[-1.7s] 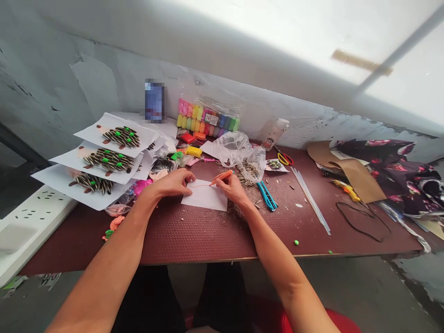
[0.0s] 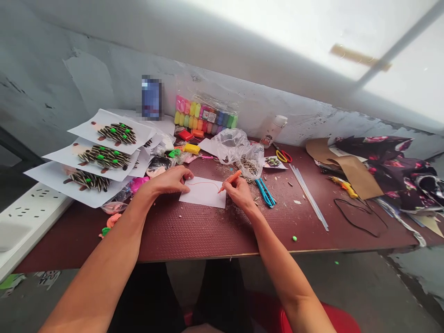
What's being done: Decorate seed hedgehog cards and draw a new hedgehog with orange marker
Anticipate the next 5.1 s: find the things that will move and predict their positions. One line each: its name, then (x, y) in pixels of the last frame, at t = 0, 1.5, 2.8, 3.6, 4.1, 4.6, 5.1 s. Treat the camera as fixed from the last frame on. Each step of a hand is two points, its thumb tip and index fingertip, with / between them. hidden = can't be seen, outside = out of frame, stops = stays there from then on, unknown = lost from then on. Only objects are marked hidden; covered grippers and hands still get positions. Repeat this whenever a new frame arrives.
orange marker: (231, 179) (201, 184) (227, 190) (232, 187) (232, 186) (234, 185) (210, 179)
left hand: (186, 190)/(192, 180) (184, 191)/(192, 186) (184, 191)/(191, 183) (184, 190)/(191, 182) (183, 191)/(191, 184) (184, 190)/(191, 184) (189, 176)/(192, 176)
right hand: (224, 183)/(221, 189) (194, 186)/(189, 185) (222, 193)/(215, 196) (227, 190)/(221, 193) (228, 191)/(223, 194) (228, 188)/(224, 192) (206, 180)/(202, 182)

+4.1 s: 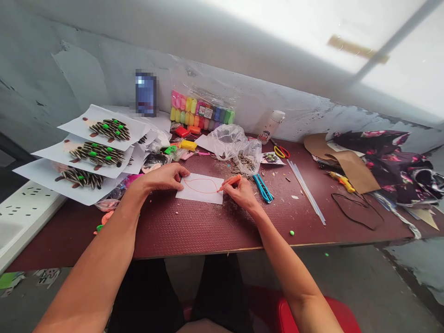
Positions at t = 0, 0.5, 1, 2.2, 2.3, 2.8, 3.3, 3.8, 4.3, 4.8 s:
orange marker: (230, 182) (231, 181) (207, 175) (206, 180) (206, 180) (207, 179) (208, 178) (207, 179) (211, 178) (215, 177)
left hand: (180, 187)/(188, 181) (181, 187)/(189, 180) (186, 173)/(190, 173) (183, 173)/(188, 172) (183, 173)/(188, 171) (185, 176)/(188, 178) (184, 183)/(188, 178) stops
right hand: (226, 186)/(220, 190) (226, 184)/(221, 188) (203, 176)/(199, 178) (199, 179)/(196, 181) (198, 179)/(195, 181) (200, 178)/(198, 180) (201, 177)/(198, 180) (201, 178)/(199, 180) (205, 177)/(202, 180) (209, 176)/(206, 180)

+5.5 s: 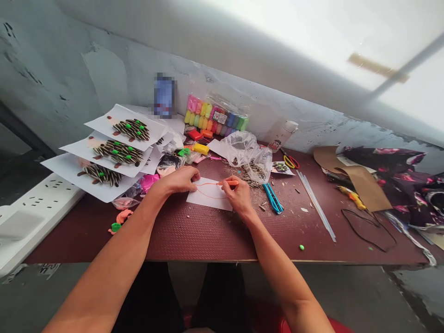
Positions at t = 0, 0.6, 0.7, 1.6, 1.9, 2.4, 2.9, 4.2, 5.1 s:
orange marker: (230, 182) (233, 182) (234, 182) (219, 188) stops
right hand: (223, 181)/(221, 186) (227, 181)/(223, 186) (228, 181)/(225, 187) (213, 185)/(211, 190) (213, 185)/(210, 189) (211, 185)/(208, 189) (212, 185)/(209, 189) (212, 187)/(211, 193) (214, 186)/(213, 193)

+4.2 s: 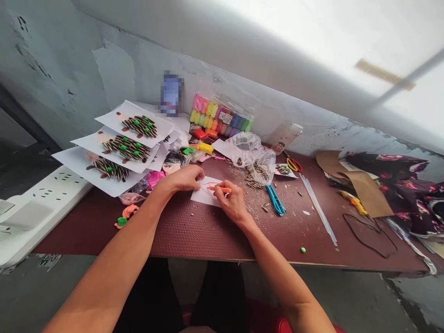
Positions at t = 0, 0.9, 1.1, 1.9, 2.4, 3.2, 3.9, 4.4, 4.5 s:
orange marker: (221, 190) (222, 188) (219, 190) (221, 189) (219, 190) (223, 195) (225, 196) (236, 195) (235, 195)
right hand: (217, 186)/(215, 193) (218, 186)/(217, 193) (215, 188)/(214, 194) (217, 186)/(216, 193) (216, 188)/(215, 194) (218, 193)/(217, 200) (222, 194)/(222, 201) (232, 193)/(232, 201) (232, 193)/(232, 201)

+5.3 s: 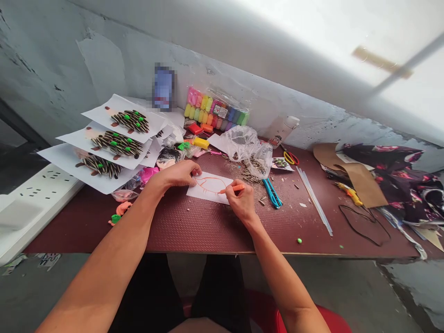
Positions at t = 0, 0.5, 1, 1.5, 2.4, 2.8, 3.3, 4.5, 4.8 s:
orange marker: (232, 189) (227, 191) (219, 191) (218, 191) (220, 191) (220, 191) (221, 190) (230, 192) (230, 193)
right hand: (229, 188)/(228, 196) (224, 189)/(225, 198) (214, 189)/(214, 195) (213, 189)/(213, 195) (214, 188)/(215, 195) (215, 189)/(216, 197) (216, 188)/(217, 195) (226, 190)/(227, 198) (227, 191)/(227, 198)

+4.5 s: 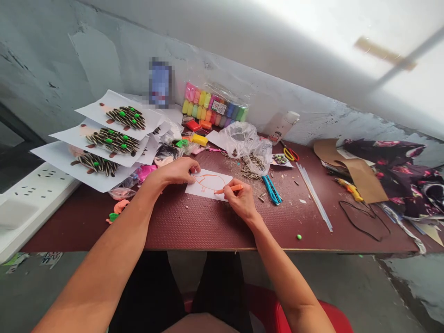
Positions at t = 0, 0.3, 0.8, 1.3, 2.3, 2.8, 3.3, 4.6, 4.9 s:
orange marker: (230, 189) (229, 190) (231, 187) (231, 188) (232, 187) (232, 188) (231, 189) (237, 183) (238, 168)
left hand: (190, 180)/(198, 173) (191, 180)/(198, 173) (190, 180)/(198, 173) (191, 180)/(198, 173) (190, 179)/(198, 174) (190, 179)/(198, 173) (191, 180)/(198, 173) (193, 171)/(199, 169) (198, 172)/(202, 170)
right hand: (225, 187)/(227, 195) (226, 188)/(226, 195) (227, 187)/(228, 195) (226, 188)/(228, 195) (228, 186)/(229, 194) (228, 187)/(230, 196) (228, 188)/(228, 195) (237, 173)/(231, 183) (231, 163)/(224, 174)

